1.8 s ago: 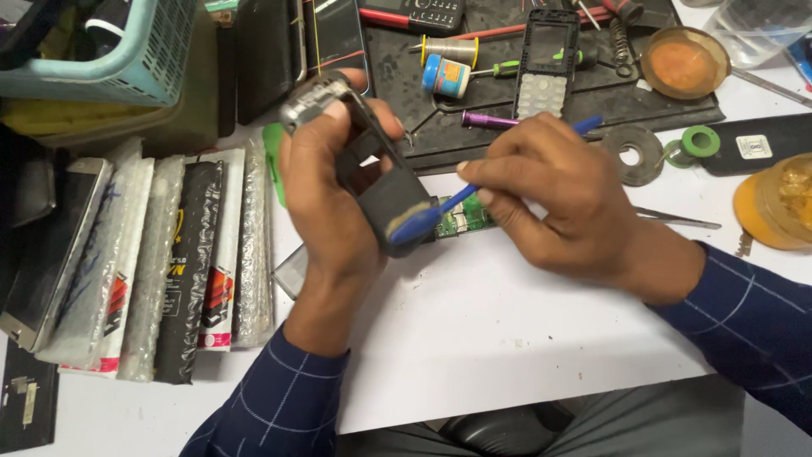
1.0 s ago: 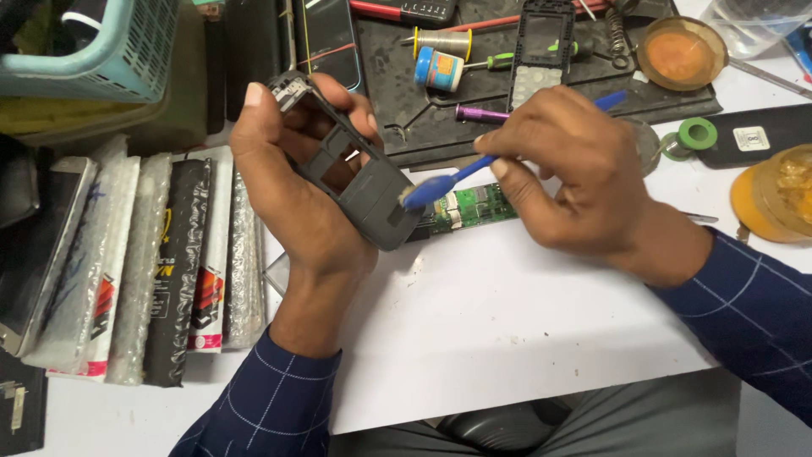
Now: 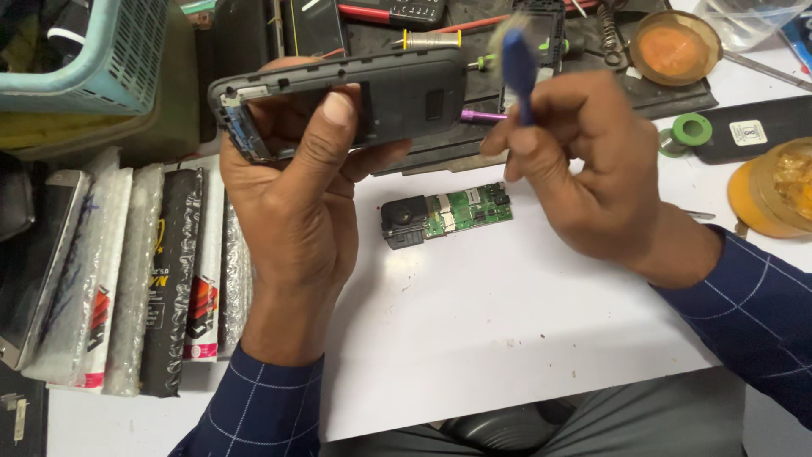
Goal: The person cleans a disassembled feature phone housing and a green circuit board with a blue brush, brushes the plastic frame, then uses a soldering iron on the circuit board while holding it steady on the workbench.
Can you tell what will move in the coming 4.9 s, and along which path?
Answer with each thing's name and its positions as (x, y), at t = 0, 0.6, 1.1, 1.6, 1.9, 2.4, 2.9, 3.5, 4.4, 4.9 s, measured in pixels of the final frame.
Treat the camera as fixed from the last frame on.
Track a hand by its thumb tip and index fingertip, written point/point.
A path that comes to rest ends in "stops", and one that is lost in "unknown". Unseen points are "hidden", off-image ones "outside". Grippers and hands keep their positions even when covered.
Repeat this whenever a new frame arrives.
dark gray phone housing frame: (337, 104) (341, 129) (338, 140) (334, 143) (334, 144) (331, 147) (354, 121) (448, 143) (405, 138) (396, 155)
blue toothbrush: (525, 112) (479, 161) (457, 179) (456, 184) (459, 177) (451, 194) (501, 112) (582, 105) (485, 134) (465, 188)
left hand: (337, 106)/(333, 81) (345, 116)/(340, 71) (339, 122)/(337, 83) (333, 122)/(332, 90) (334, 124)/(333, 94) (331, 123)/(331, 96) (356, 117)/(343, 64) (416, 145)/(428, 101) (442, 162)/(429, 132) (424, 164)/(414, 104)
right hand: (519, 132)/(535, 113) (478, 175)/(487, 167) (470, 192)/(475, 192) (468, 192)/(474, 189) (470, 190)/(477, 189) (462, 201)/(469, 195) (506, 139)/(496, 135) (513, 132)/(512, 100) (492, 147)/(498, 145) (467, 206)/(446, 184)

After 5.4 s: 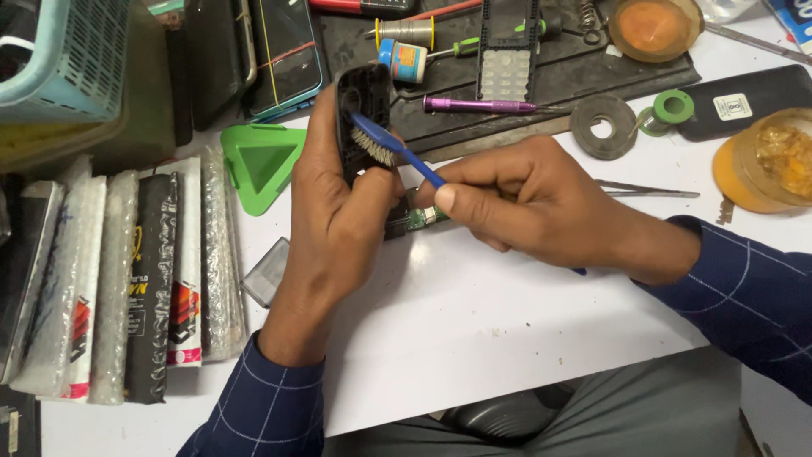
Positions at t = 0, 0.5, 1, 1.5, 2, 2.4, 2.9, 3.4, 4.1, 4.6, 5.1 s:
dark gray phone housing frame: (367, 142) (377, 147) (352, 139) (388, 153) (394, 139) (382, 117) (376, 158) (375, 171) (366, 151) (319, 137) (332, 139)
blue toothbrush: (447, 190) (448, 173) (480, 92) (468, 108) (467, 141) (460, 165) (445, 138) (444, 142) (425, 192) (425, 207) (418, 216)
left hand: (383, 168)/(381, 90) (390, 173)/(396, 95) (299, 101)/(387, 121) (354, 112)/(381, 56) (393, 140)/(370, 58) (371, 136)/(351, 50) (313, 101)/(373, 57) (327, 106)/(394, 62) (311, 96)/(359, 42) (257, 95)/(300, 26) (266, 94)/(308, 27)
right hand: (445, 201)/(416, 193) (446, 189)/(418, 182) (478, 114)/(485, 104) (470, 125)/(462, 107) (475, 155)/(467, 141) (466, 178)/(458, 173) (470, 150)/(457, 123) (472, 158)/(456, 135) (447, 198)/(434, 182) (451, 215)/(436, 201) (444, 223)/(430, 209)

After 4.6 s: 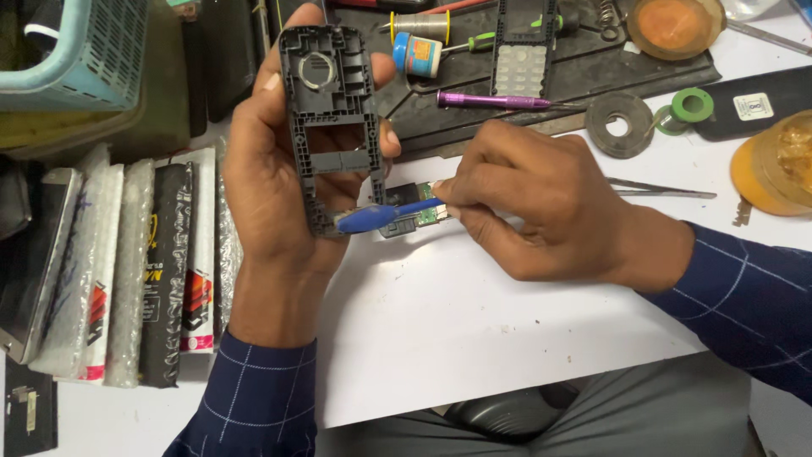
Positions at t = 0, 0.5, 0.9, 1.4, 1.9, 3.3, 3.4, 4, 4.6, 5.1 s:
dark gray phone housing frame: (334, 129) (346, 132) (327, 130) (343, 130) (357, 137) (410, 175) (417, 181) (403, 175) (366, 147) (337, 140)
blue toothbrush: (438, 202) (430, 211) (442, 202) (447, 203) (460, 153) (474, 104) (472, 106) (469, 127) (436, 203) (438, 215)
left hand: (274, 87)/(317, 18) (283, 86)/(325, 19) (259, 85)/(311, 29) (278, 79)/(350, 66) (286, 77)/(376, 84) (346, 96)/(425, 66) (345, 86)/(441, 77) (276, 80)/(426, 69) (304, 93)/(365, 39) (262, 92)/(336, 44)
right hand: (463, 210)/(449, 196) (456, 218)/(442, 204) (461, 209)/(450, 195) (462, 210)/(455, 197) (482, 153)/(478, 143) (489, 114)/(490, 102) (488, 116)/(487, 101) (480, 142)/(478, 126) (452, 217)/(442, 201) (455, 223)/(446, 209)

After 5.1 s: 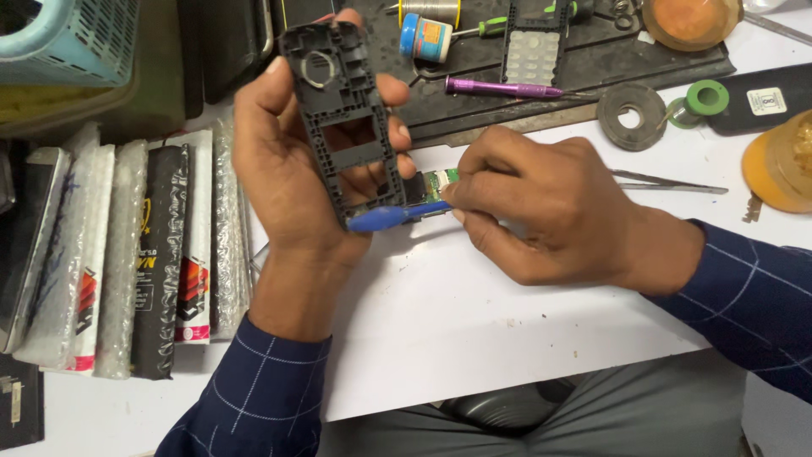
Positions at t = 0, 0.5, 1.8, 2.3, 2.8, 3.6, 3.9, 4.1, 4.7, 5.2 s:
dark gray phone housing frame: (345, 124) (329, 123) (339, 127) (352, 131) (364, 136) (394, 155) (387, 156) (396, 164) (409, 174) (383, 160)
blue toothbrush: (448, 204) (472, 184) (456, 202) (491, 139) (473, 171) (494, 106) (492, 117) (497, 96) (467, 150) (452, 206)
left hand: (269, 70)/(347, 22) (250, 70)/(339, 14) (260, 75)/(349, 33) (275, 70)/(370, 37) (284, 54)/(376, 84) (327, 65)/(418, 51) (292, 41)/(421, 56) (304, 45)/(440, 90) (312, 41)/(463, 93) (269, 38)/(422, 62)
right hand: (465, 213)/(457, 199) (488, 190)/(485, 182) (473, 209)/(474, 202) (498, 148)/(507, 130) (478, 180)/(498, 173) (502, 113)/(523, 116) (496, 128)/(515, 124) (498, 105)/(523, 109) (478, 153)/(493, 152) (455, 218)/(474, 216)

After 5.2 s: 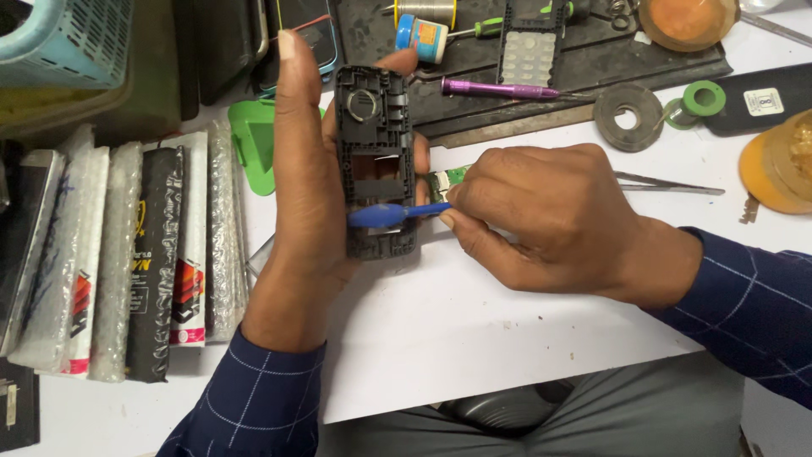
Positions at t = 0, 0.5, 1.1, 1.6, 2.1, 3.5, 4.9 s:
dark gray phone housing frame: (377, 161) (346, 152) (351, 151) (346, 151) (379, 163) (394, 186) (310, 145)
blue toothbrush: (447, 207) (452, 215) (441, 217) (459, 201) (474, 139) (465, 154) (505, 135)
left hand: (260, 40)/(416, 63) (218, 28)/(387, 64) (245, 35)/(391, 80) (258, 54)/(387, 96) (309, 68)/(430, 98) (315, 48)/(448, 131) (212, 42)/(353, 91)
right hand: (450, 220)/(469, 218) (463, 224)/(483, 221) (448, 229)/(462, 221) (464, 211)/(484, 201) (475, 152)/(497, 144) (469, 165)/(489, 166) (500, 145)/(522, 137)

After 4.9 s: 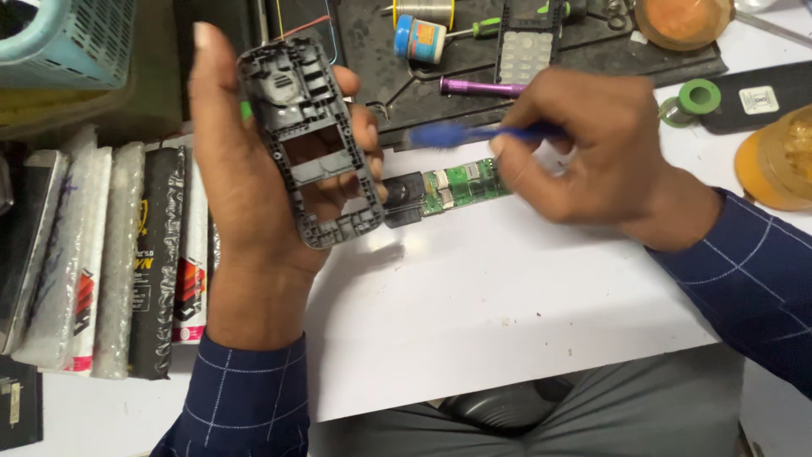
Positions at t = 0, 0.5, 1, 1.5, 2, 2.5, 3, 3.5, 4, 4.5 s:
dark gray phone housing frame: (311, 142) (446, 188) (481, 159) (491, 159) (499, 175) (504, 195) (482, 190) (479, 188) (488, 182) (463, 176)
blue toothbrush: (502, 132) (561, 121) (588, 88) (597, 65) (595, 76) (578, 100) (555, 114) (553, 117) (559, 97) (620, 26)
left hand: (215, 41)/(353, 89) (441, 137)/(460, 129) (438, 139)/(442, 124) (447, 159)/(450, 126) (434, 153)/(440, 119) (438, 148)/(449, 133) (435, 144)/(456, 128) (440, 138)/(459, 123) (397, 140)/(457, 101) (390, 106)/(426, 94)
right hand: (498, 142)/(519, 134) (499, 155)/(498, 162) (524, 139)/(528, 163) (546, 108)/(548, 155) (536, 130)/(538, 164) (522, 142)/(525, 175) (509, 152)/(522, 179) (508, 153)/(529, 182) (515, 132)/(532, 173) (577, 39)/(557, 105)

